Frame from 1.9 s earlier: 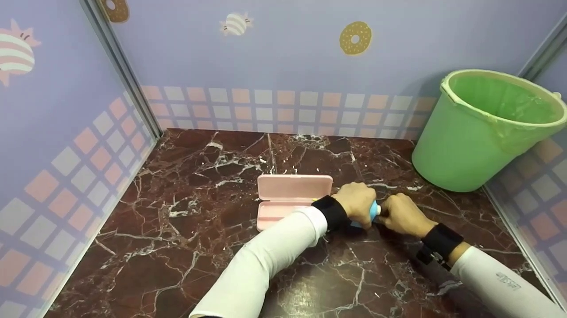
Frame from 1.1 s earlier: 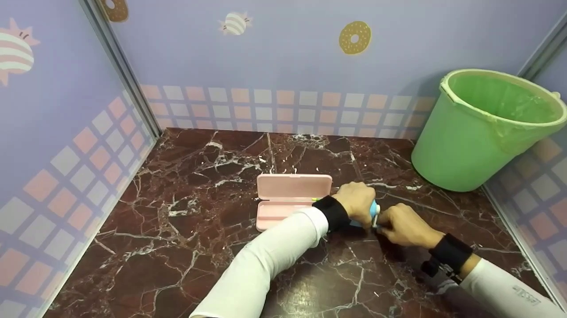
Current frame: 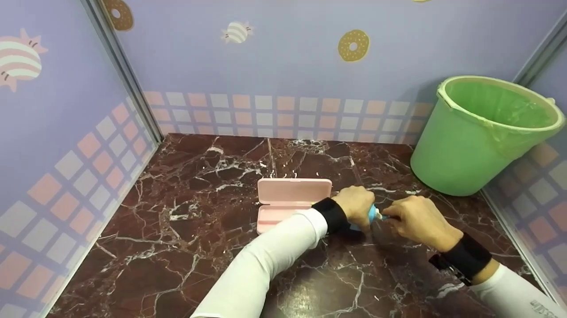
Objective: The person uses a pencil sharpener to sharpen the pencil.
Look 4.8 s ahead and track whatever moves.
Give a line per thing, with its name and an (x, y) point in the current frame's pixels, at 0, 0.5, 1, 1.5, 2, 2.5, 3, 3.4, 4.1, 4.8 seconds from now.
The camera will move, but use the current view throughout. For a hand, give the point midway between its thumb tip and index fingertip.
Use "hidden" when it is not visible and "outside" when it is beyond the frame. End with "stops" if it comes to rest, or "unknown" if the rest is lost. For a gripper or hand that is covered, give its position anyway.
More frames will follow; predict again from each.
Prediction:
right hand: (384, 217) (382, 202) (380, 216) (379, 222) (378, 230) (380, 232) (389, 226) (393, 219) (384, 202) (375, 213)

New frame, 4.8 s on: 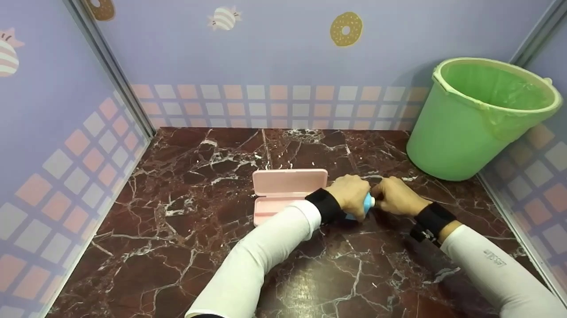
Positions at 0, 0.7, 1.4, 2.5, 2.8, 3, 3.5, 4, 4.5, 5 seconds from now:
right hand: (371, 201) (372, 209) (372, 219) (385, 209) (386, 203) (382, 194) (378, 200) (373, 208) (371, 218) (374, 219)

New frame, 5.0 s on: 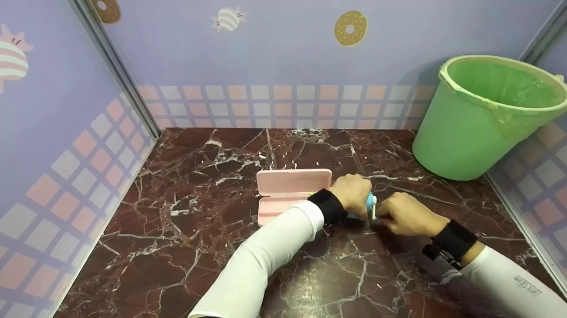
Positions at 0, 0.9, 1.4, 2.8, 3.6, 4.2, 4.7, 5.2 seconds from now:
right hand: (379, 220) (387, 204) (376, 200) (380, 220) (384, 209) (389, 198) (379, 201) (374, 209)

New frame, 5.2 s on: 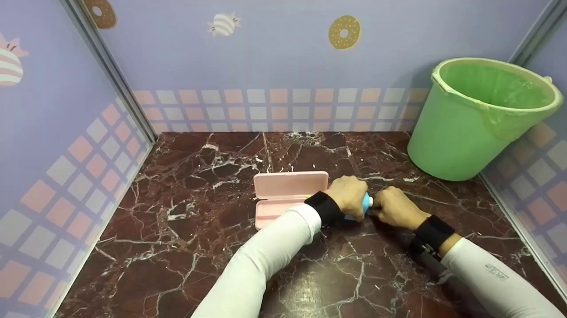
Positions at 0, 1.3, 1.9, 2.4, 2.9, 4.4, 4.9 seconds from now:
right hand: (371, 210) (377, 220) (378, 195) (375, 204) (372, 213) (374, 218) (376, 220)

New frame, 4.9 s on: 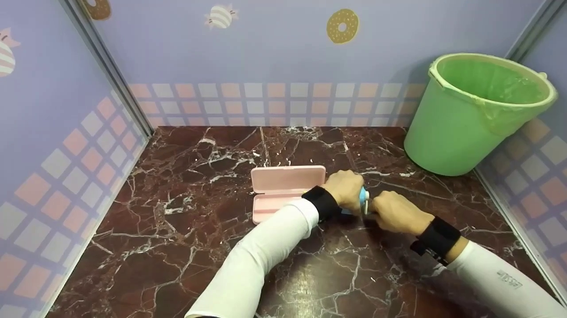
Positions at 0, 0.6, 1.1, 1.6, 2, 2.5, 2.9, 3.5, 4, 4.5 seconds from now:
right hand: (372, 214) (379, 200) (376, 191) (373, 197) (371, 204) (369, 209) (372, 213) (379, 209) (382, 200) unknown

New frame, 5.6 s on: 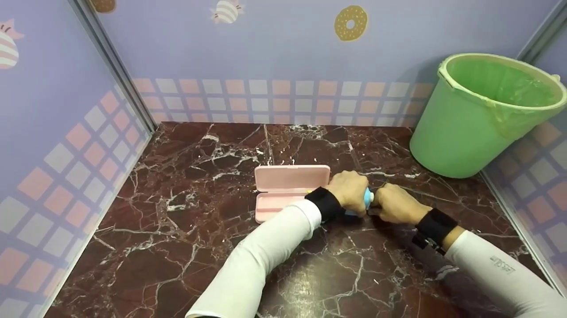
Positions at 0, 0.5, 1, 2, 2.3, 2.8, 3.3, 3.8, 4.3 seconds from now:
right hand: (372, 209) (375, 215) (388, 207) (373, 208) (372, 212) (379, 215) (385, 200) (381, 192) (371, 210)

